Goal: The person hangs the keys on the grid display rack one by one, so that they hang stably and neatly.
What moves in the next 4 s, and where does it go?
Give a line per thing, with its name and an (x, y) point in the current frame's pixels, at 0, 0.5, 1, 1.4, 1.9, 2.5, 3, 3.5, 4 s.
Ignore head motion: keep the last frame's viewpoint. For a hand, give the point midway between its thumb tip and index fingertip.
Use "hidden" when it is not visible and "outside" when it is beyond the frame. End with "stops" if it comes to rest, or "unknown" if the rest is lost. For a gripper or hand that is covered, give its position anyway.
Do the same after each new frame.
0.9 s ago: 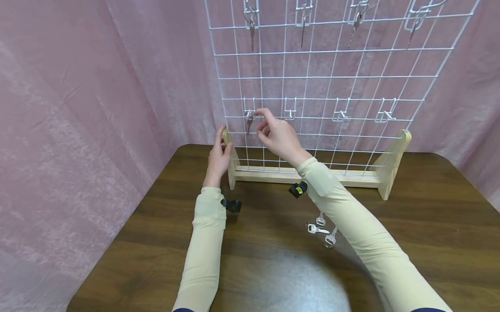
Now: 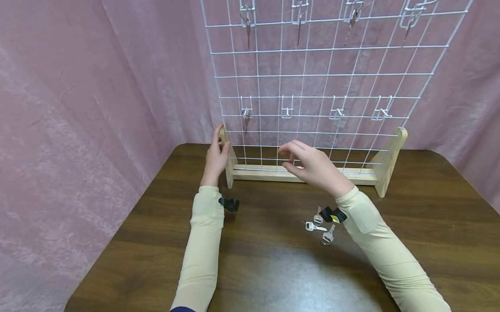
silver key with ring: (314, 227) (314, 227) (314, 227) (314, 227) (314, 226) (312, 224) (307, 213) (305, 194) (308, 188)
right hand: (279, 158) (289, 188) (296, 209) (299, 220) (304, 220) (305, 214) (301, 202) (301, 187) (305, 179)

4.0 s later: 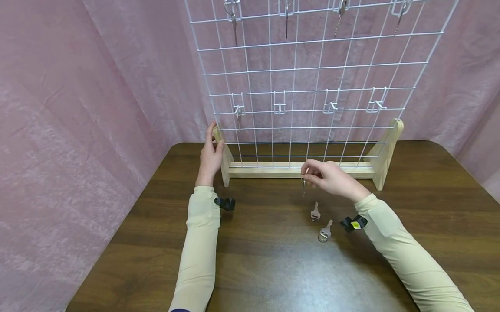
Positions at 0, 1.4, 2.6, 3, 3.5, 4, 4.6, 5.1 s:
silver key with ring: (304, 185) (310, 149) (283, 123) (281, 121) (279, 122) (280, 119) stops
right hand: (300, 176) (306, 138) (278, 110) (279, 111) (279, 112) (279, 109) (286, 111) (296, 133)

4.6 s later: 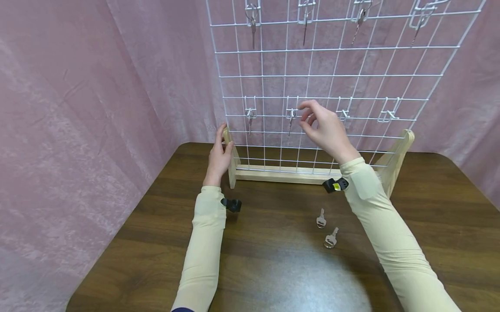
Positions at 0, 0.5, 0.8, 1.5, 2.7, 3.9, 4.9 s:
silver key with ring: (321, 219) (321, 219) (321, 219) (321, 219) (322, 223) (326, 220) (336, 183)
right hand: (298, 116) (308, 137) (310, 152) (312, 198) (316, 225) (322, 219) (334, 177)

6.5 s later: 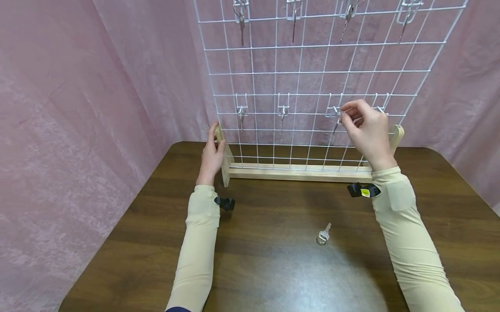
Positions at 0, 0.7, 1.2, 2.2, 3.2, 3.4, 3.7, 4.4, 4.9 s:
right hand: (341, 111) (337, 113) (337, 110) (346, 121) (309, 228) (310, 233) (312, 237) (322, 240) (326, 224)

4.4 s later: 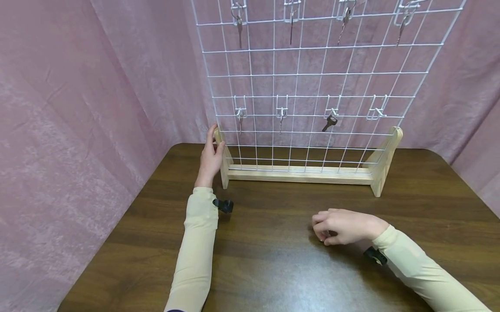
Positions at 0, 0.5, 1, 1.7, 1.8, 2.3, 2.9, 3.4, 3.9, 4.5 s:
silver key with ring: (323, 238) (326, 227) (334, 213) (348, 174) (350, 168) (363, 138) (383, 128) (384, 127) (379, 128) (374, 125)
right hand: (321, 242) (325, 226) (331, 209) (347, 163) (348, 157) (367, 125) (390, 115) (389, 112) (384, 115) (379, 118)

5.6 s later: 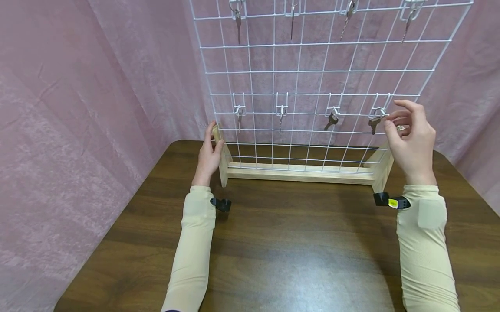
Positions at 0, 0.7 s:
right hand: (389, 112) (379, 117)

